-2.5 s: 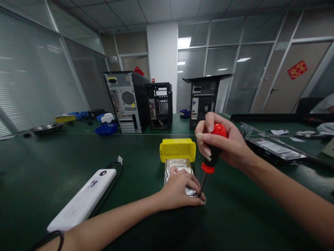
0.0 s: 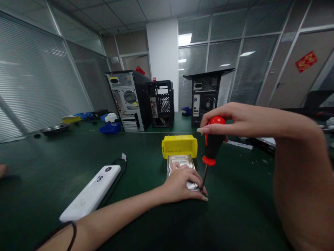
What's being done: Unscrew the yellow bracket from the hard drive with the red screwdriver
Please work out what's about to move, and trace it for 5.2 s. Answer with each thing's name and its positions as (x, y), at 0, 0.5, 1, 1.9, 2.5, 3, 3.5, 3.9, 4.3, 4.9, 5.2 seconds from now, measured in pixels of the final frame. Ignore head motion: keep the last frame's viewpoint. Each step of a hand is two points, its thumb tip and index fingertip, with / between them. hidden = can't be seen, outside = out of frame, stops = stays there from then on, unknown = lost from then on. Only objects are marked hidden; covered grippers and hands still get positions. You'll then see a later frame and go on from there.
left hand: (210, 203)/(206, 195) (210, 199)/(205, 194) (208, 202)/(204, 194) (207, 199)/(205, 195) (207, 200)/(205, 195) (210, 197)/(205, 194) stops
right hand: (204, 135)/(206, 139) (207, 132)/(202, 132) (205, 125)/(195, 132) (205, 130)/(192, 133) (203, 127)/(191, 128) (208, 142)/(191, 132) (207, 138)/(194, 128) (206, 141)/(191, 129) (210, 142)/(193, 131) (208, 141)/(195, 131) (208, 142)/(195, 132)

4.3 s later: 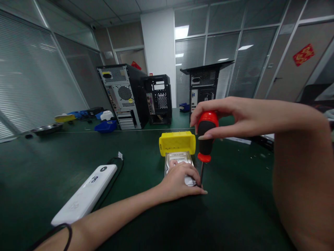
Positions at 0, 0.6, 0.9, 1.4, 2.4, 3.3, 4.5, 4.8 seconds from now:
right hand: (209, 138)/(191, 126) (206, 138)/(193, 127) (206, 139)/(193, 127) (203, 143)/(191, 130) (190, 134)/(195, 135) (193, 122)/(202, 135) (198, 127)/(200, 135) (200, 121)/(203, 133)

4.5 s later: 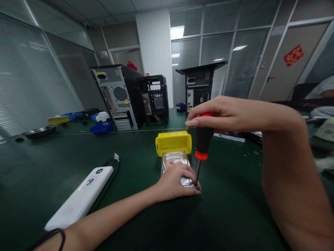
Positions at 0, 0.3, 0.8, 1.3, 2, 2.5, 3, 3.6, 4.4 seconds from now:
red and black screwdriver: (202, 144) (202, 146) (200, 145) (200, 146) (199, 144) (200, 146) (202, 147) (203, 152) (199, 148)
right hand: (190, 127)/(193, 134) (192, 121)/(196, 133) (188, 118)/(189, 131) (190, 124)/(189, 134) (191, 121)/(193, 130) (191, 123)/(189, 131) (189, 128)/(200, 134) (187, 136)/(192, 141) (194, 134)/(194, 135)

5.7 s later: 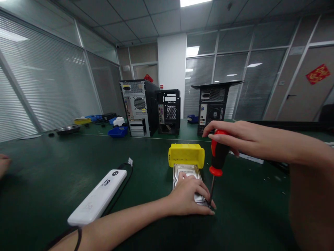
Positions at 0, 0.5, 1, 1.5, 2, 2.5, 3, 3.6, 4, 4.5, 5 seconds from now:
left hand: (216, 217)/(214, 209) (216, 218)/(212, 209) (216, 218)/(212, 209) (216, 217)/(215, 210) (215, 216)/(214, 209) (218, 215)/(215, 209) (217, 217)/(213, 209) (215, 220)/(212, 209) (215, 220)/(212, 209) (215, 220)/(214, 210) (201, 217)/(217, 210)
right hand: (212, 139)/(204, 139) (214, 149)/(203, 146) (217, 143)/(209, 143) (221, 144)/(210, 144) (213, 144)/(207, 147) (215, 146)/(197, 142) (213, 141)/(215, 153) (210, 137)/(214, 149) (209, 147)/(210, 153) (211, 148)/(206, 147) (208, 154)/(206, 149)

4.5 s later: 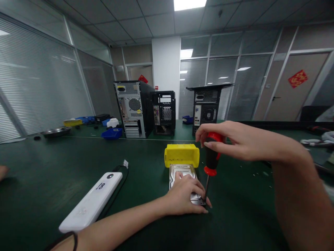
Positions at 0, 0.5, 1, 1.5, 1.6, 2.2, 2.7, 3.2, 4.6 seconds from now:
left hand: (210, 216)/(209, 207) (197, 214)/(212, 206) (197, 213)/(211, 206) (200, 214)/(210, 206) (199, 214)/(211, 206) (198, 213)/(209, 205) (198, 213)/(210, 205) (199, 213)/(209, 206) (203, 214)/(211, 205)
right hand: (205, 146)/(200, 146) (203, 152)/(201, 148) (204, 154)/(206, 152) (201, 147)/(200, 148) (200, 147)/(204, 149) (204, 147)/(206, 151) (200, 144)/(203, 149) (204, 146)/(198, 150) (206, 145)/(202, 146)

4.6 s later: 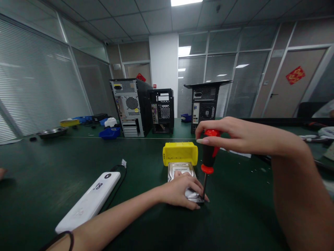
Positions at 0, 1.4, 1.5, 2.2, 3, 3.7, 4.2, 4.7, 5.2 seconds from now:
red and black screwdriver: (209, 158) (211, 157) (211, 157) (210, 157) (210, 162) (207, 162) (207, 162) stops
left hand: (201, 212)/(209, 203) (207, 207)/(206, 204) (207, 207)/(206, 204) (209, 207)/(206, 204) (209, 208)/(203, 202) (209, 207)/(205, 204) (209, 207)/(204, 204) (209, 212)/(207, 202) (209, 211)/(205, 203)
right hand: (203, 143)/(199, 144) (207, 143)/(207, 145) (207, 143)/(207, 145) (203, 146)/(203, 144) (203, 149)/(207, 150) (202, 142)/(195, 146) (203, 151)/(196, 150) (204, 146)/(194, 146) (201, 153)/(191, 148)

